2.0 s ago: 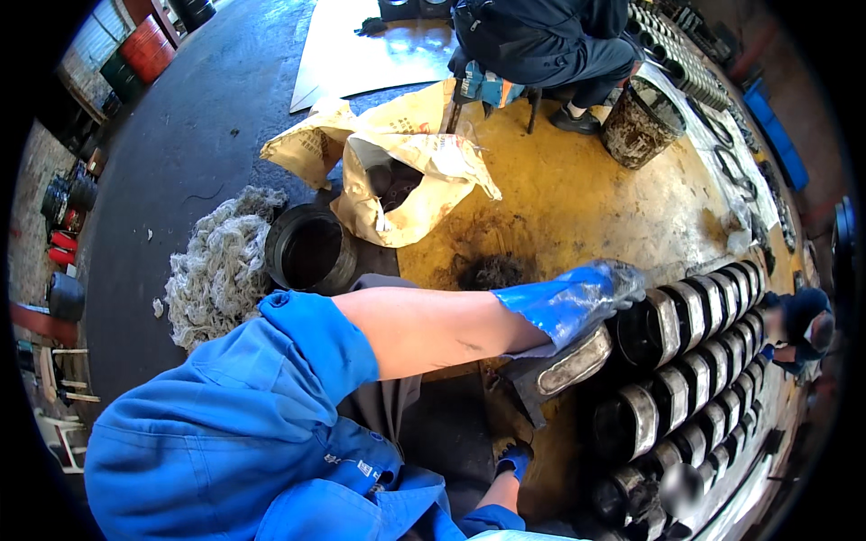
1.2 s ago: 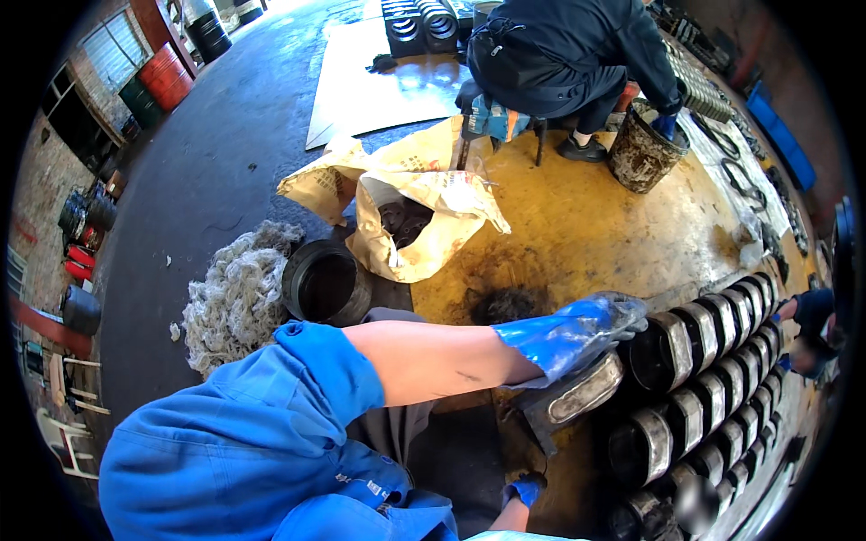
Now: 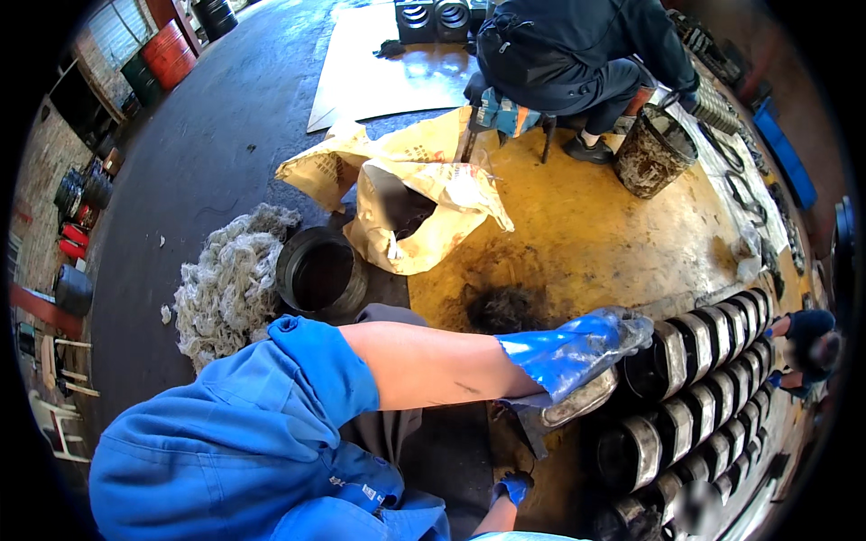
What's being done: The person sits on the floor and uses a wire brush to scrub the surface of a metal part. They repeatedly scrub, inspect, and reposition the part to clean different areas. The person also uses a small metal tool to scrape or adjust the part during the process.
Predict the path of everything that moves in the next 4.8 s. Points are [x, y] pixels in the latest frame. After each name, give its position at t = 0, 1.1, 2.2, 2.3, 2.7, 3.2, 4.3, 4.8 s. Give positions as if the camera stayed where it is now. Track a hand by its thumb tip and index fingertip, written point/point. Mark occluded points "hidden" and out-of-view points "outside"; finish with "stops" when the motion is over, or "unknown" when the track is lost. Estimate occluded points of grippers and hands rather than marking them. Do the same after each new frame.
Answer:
bent metal rod tool: hidden [535, 459] [535, 459] hidden hidden hidden [523, 444] [512, 453]
left hand: [601, 355]/[616, 358] [621, 287]/[637, 285] [640, 292]/[654, 294] [642, 297]/[656, 298] [638, 297]/[652, 298] [640, 290]/[653, 294] [658, 307]/[669, 312] [660, 305]/[671, 313]
right hand: [505, 464]/[503, 461] [522, 470]/[515, 469] [533, 473]/[523, 473] [525, 468]/[518, 468] [519, 457]/[515, 457] [515, 449]/[511, 448] [514, 450]/[506, 452] [521, 462]/[513, 462]

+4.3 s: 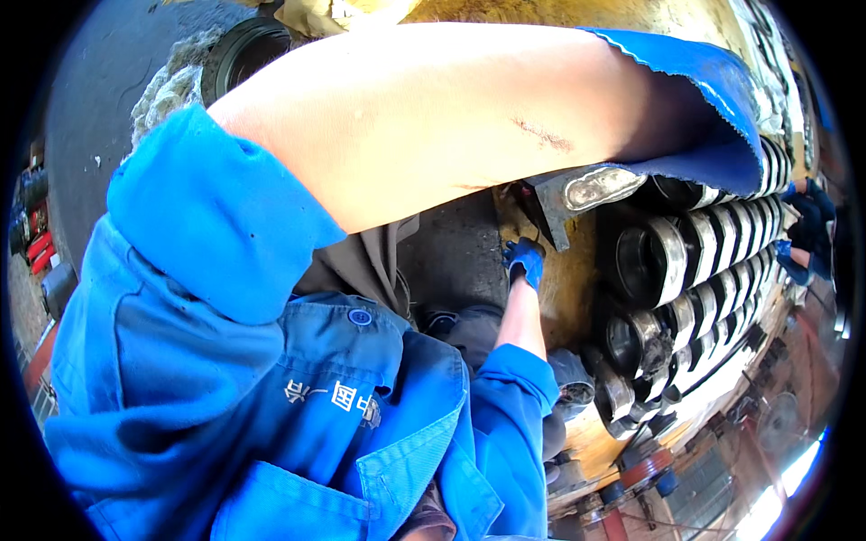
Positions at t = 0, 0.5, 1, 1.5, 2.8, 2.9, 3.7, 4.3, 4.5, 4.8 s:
bent metal rod tool: [537, 235] [523, 245] [530, 237] [536, 229] [565, 294] [568, 299] [512, 306] [492, 228] [487, 219] [509, 203]
left hand: [753, 121]/[760, 136] [757, 121]/[762, 138] [773, 130]/[778, 150] [776, 133]/[782, 153] [741, 75]/[747, 95] [740, 74]/[746, 94] [727, 59]/[733, 82] [716, 29]/[723, 59] [705, 10]/[715, 39] [718, 1]/[728, 28]
right hand: [523, 238]/[514, 240] [530, 252]/[521, 252] [541, 261]/[534, 261] [522, 236]/[514, 237] [563, 295]/[554, 296] [570, 298]/[559, 300] [520, 306]/[531, 283] [502, 302]/[510, 293] [509, 267]/[518, 260] [523, 228]/[533, 224]

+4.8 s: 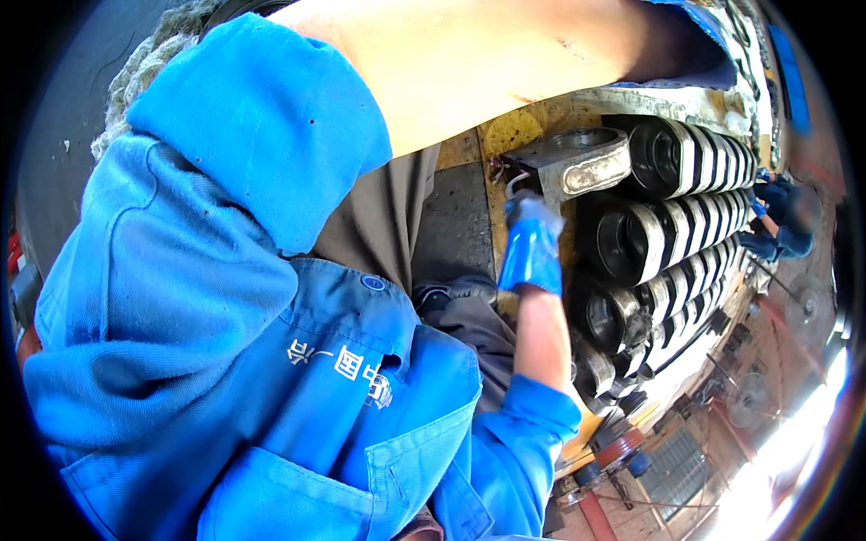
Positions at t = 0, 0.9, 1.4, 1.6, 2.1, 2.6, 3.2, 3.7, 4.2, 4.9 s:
left hand: [717, 29]/[719, 49] [714, 24]/[715, 41] [719, 44]/[718, 61] [721, 45]/[718, 61] [709, 47]/[707, 66] [691, 38]/[687, 58] [684, 46]/[679, 61] [710, 68]/[701, 81] [705, 75]/[697, 88] [713, 96]/[703, 100]
right hand: [512, 209]/[521, 205] [523, 170]/[522, 173] [517, 164]/[516, 174] [496, 178]/[498, 184] [491, 180]/[495, 180] [496, 172]/[493, 177] [497, 161]/[496, 170] [475, 171]/[477, 172] [495, 176]/[493, 176] [485, 178]/[483, 180]

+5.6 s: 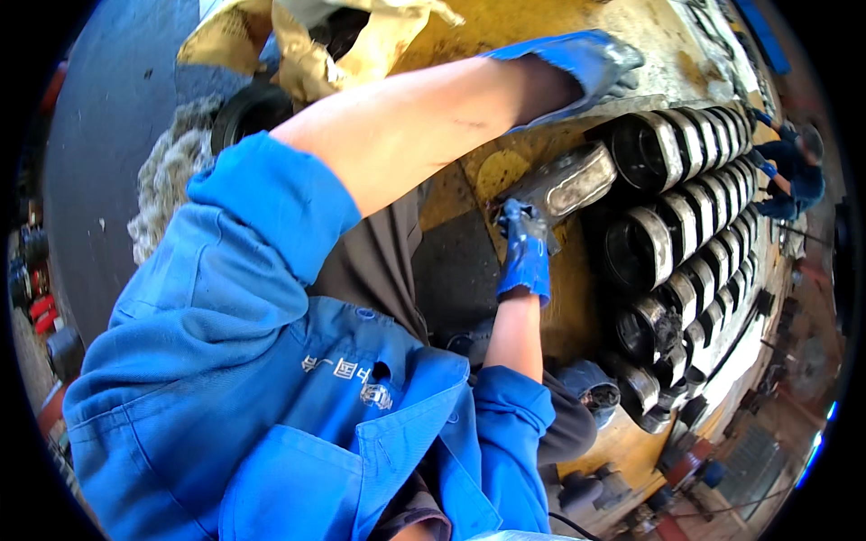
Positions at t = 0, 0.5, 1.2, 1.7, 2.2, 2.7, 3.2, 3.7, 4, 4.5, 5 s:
bent metal rod tool: [513, 219] [513, 217] hidden hidden [513, 226] [504, 230] [497, 234] [476, 238] hidden hidden hidden
left hand: [625, 55]/[632, 56] [630, 45]/[634, 45] [632, 47]/[634, 42] [637, 52]/[636, 41] [649, 65]/[647, 48] [655, 70]/[653, 49] [654, 78]/[652, 50] [661, 84]/[660, 52] [665, 87]/[665, 53] [655, 99]/[660, 60] [626, 116]/[643, 76]
right hand: [510, 208]/[507, 211] [503, 226]/[501, 230] [503, 216]/[503, 220] [505, 214]/[506, 218] [492, 234]/[494, 233] [487, 235]/[489, 238] [470, 262]/[471, 262] [461, 249]/[462, 251] [458, 237]/[459, 241] [463, 226]/[465, 229] [479, 210]/[479, 206]

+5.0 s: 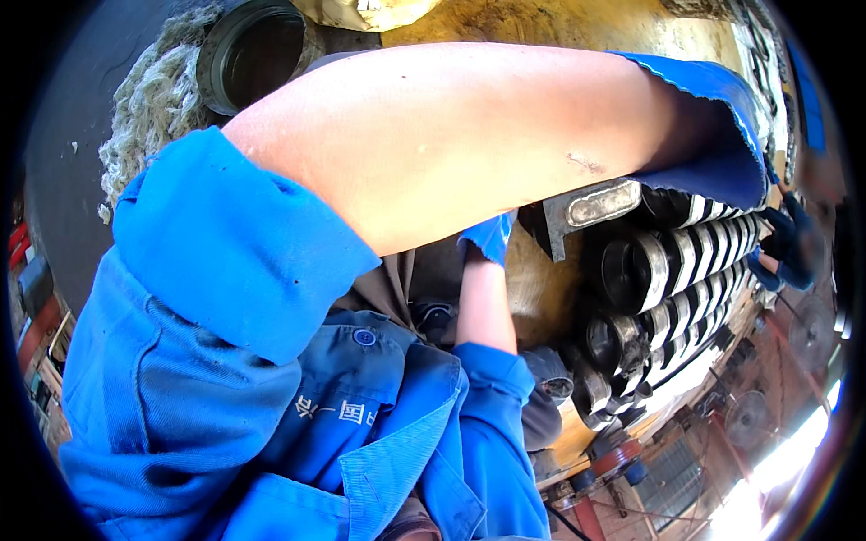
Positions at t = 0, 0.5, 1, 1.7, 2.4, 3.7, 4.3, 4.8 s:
bent metal rod tool: hidden [504, 193] [493, 185] [485, 191] [500, 188] [495, 192] [499, 189] [491, 185]
metal bearing housing: [586, 210] [586, 210] [586, 210] [601, 202] [584, 182] [588, 188] [590, 186] [600, 191]
left hand: [686, 170]/[716, 136] [573, 138]/[614, 120] [497, 180]/[485, 193] [479, 173]/[470, 184] [474, 190]/[475, 181] [471, 187]/[471, 180] [470, 187]/[470, 182] [471, 175]/[472, 171]
right hand: [481, 181]/[481, 175] [474, 186]/[478, 188] [465, 174]/[472, 164] [599, 208]/[616, 219] [592, 201]/[596, 213] stops

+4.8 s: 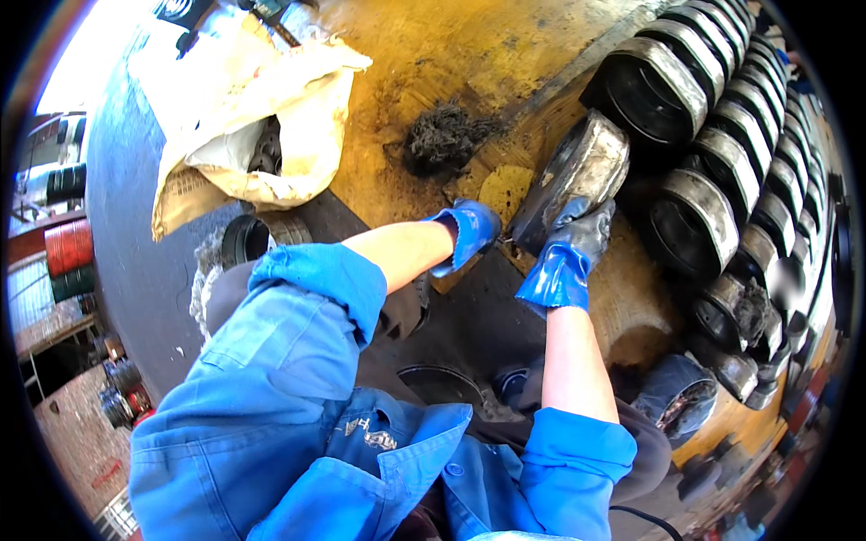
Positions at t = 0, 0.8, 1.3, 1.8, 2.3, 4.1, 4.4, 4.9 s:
bent metal rod tool: [503, 239] [484, 261] [480, 232] [483, 261] [500, 240] hidden hidden [511, 260]
metal bearing housing: [574, 179] [567, 175] [557, 168] [566, 177] [569, 177] hidden hidden hidden
left hand: [477, 244]/[480, 239] [465, 262]/[468, 252] [465, 241]/[461, 234] [459, 251]/[465, 242] [464, 259]/[466, 253] [472, 267]/[472, 262] [481, 256]/[476, 255] [479, 271]/[471, 275]

